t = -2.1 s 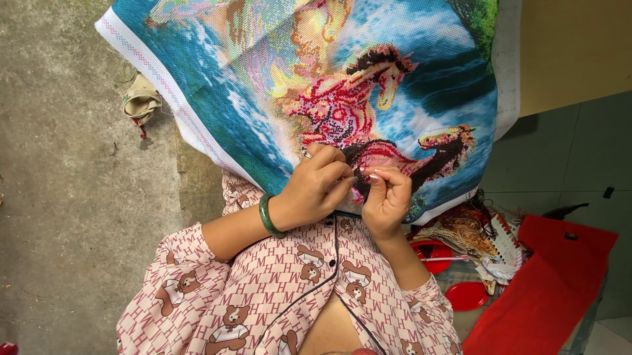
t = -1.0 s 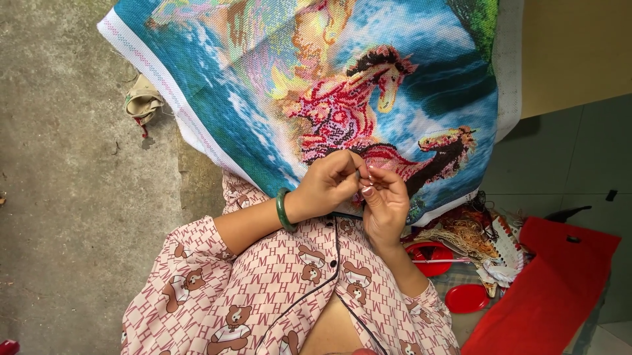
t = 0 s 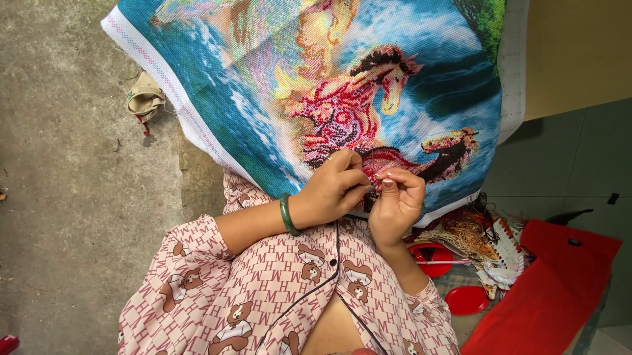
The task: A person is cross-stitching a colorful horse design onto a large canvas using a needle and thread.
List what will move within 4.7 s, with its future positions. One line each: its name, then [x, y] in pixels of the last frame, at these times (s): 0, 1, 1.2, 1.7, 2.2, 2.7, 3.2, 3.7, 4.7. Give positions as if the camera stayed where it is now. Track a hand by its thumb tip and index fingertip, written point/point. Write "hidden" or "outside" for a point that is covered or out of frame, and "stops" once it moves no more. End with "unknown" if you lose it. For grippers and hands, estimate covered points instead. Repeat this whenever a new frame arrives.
needle with thread: [376, 178] [374, 163] [392, 142] [366, 108] [352, 134] [353, 173] [356, 172] [375, 163] [370, 156]
left hand: [367, 188]/[366, 186] [356, 151]/[358, 148] [361, 162]/[364, 153] [347, 158]/[370, 140] [355, 164]/[359, 151] [353, 158]/[371, 141] [355, 152]/[365, 136] [363, 153]/[356, 126] [362, 147]/[360, 145]
right hand: [390, 173]/[389, 179] [384, 163]/[384, 164] [401, 138]/[401, 136] [371, 103]/[369, 99] [357, 133]/[352, 130] [359, 173]/[351, 174] [358, 170]/[357, 170] [382, 166]/[384, 167] [375, 162]/[377, 157]

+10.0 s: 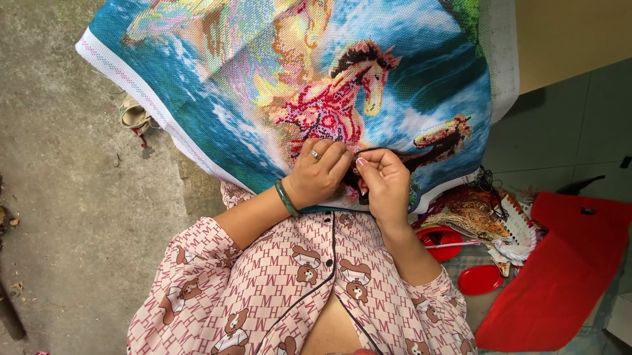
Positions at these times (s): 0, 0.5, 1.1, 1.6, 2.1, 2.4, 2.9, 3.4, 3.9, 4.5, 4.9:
horse cross-stitch canvas: [318, 98] [313, 99] [306, 102] [304, 100] [308, 98] stops
needle with thread: [357, 156] [356, 156] [363, 147] [365, 147] [365, 147] [363, 149] [360, 149] [359, 148] [359, 146] [347, 145] [342, 154]
left hand: [351, 153]/[351, 150] [345, 157]/[346, 154] [346, 154]/[343, 155] [345, 150]/[349, 147] [345, 149]/[350, 147] [346, 147]/[350, 146] [347, 146]/[351, 142] [346, 146]/[352, 141] [350, 156]/[350, 144] [334, 135]/[328, 141] [340, 154]/[333, 156]
right hand: [361, 161]/[359, 157] [358, 160]/[360, 155] [380, 141]/[365, 150] [368, 141]/[367, 146] [368, 140]/[367, 147] [364, 144]/[366, 148] [361, 146]/[362, 150] [359, 147]/[361, 151] [362, 144]/[375, 125] [364, 147]/[361, 137] [337, 156]/[338, 152]

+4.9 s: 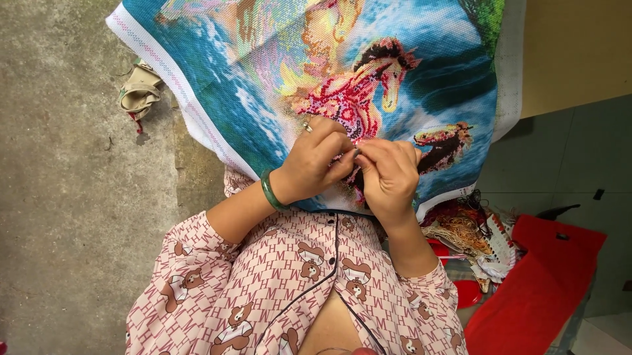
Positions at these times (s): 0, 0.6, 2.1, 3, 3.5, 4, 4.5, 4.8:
needle with thread: [357, 149] [376, 144] [377, 159] [353, 144] [391, 140] [382, 145] [397, 151] [396, 144]
left hand: [357, 148]/[349, 150] [361, 145]/[360, 138] [356, 157]/[384, 123] [360, 162]/[350, 152] [372, 155]/[349, 139] [369, 144]/[355, 145] [363, 149]/[354, 149] [361, 147]/[355, 149]
right hand: [352, 150]/[353, 146] [380, 137]/[380, 144] [384, 156]/[381, 160] [355, 136]/[353, 145] [399, 135]/[395, 143] [399, 141]/[393, 149] [407, 145]/[409, 137] [405, 144]/[397, 143]

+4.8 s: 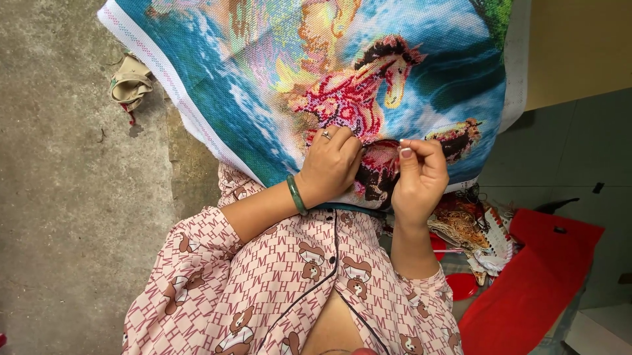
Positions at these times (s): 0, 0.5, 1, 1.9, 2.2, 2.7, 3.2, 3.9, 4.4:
needle with thread: [400, 144] [392, 120] [409, 120] [372, 150] stops
right hand: [409, 144]/[401, 143] [401, 120]/[395, 122] [419, 124]/[414, 120] [379, 158]/[374, 150] [380, 158]/[376, 148] [379, 158]/[375, 148] [380, 157]/[375, 149] [381, 148]/[373, 144] [377, 146]/[373, 146]

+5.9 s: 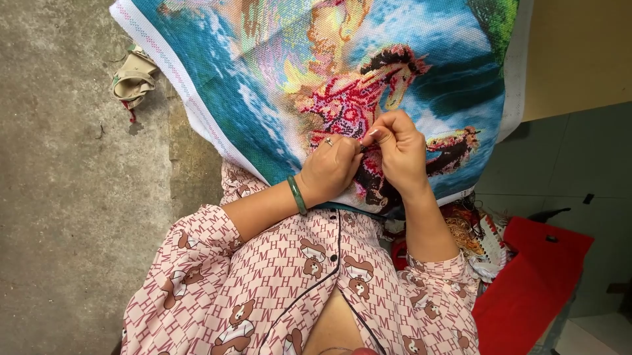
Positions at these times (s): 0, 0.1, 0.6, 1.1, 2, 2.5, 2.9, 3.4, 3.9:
needle with thread: [370, 134] [367, 141] [399, 122] [378, 152] [373, 151] stops
left hand: [363, 151]/[354, 152] [363, 152]/[353, 153] [362, 154]/[357, 148] [368, 148]/[364, 141] [368, 146]/[363, 149] [369, 146]/[363, 151] [368, 146]/[362, 147] [369, 146]/[365, 144] [369, 148]/[368, 146]
right hand: [369, 125]/[367, 137] [371, 130]/[368, 144] [404, 123]/[403, 118] [383, 155]/[377, 151] [379, 154]/[375, 148] [379, 153]/[374, 148] [380, 153]/[376, 148] [378, 148]/[375, 147] [373, 149]/[373, 150]

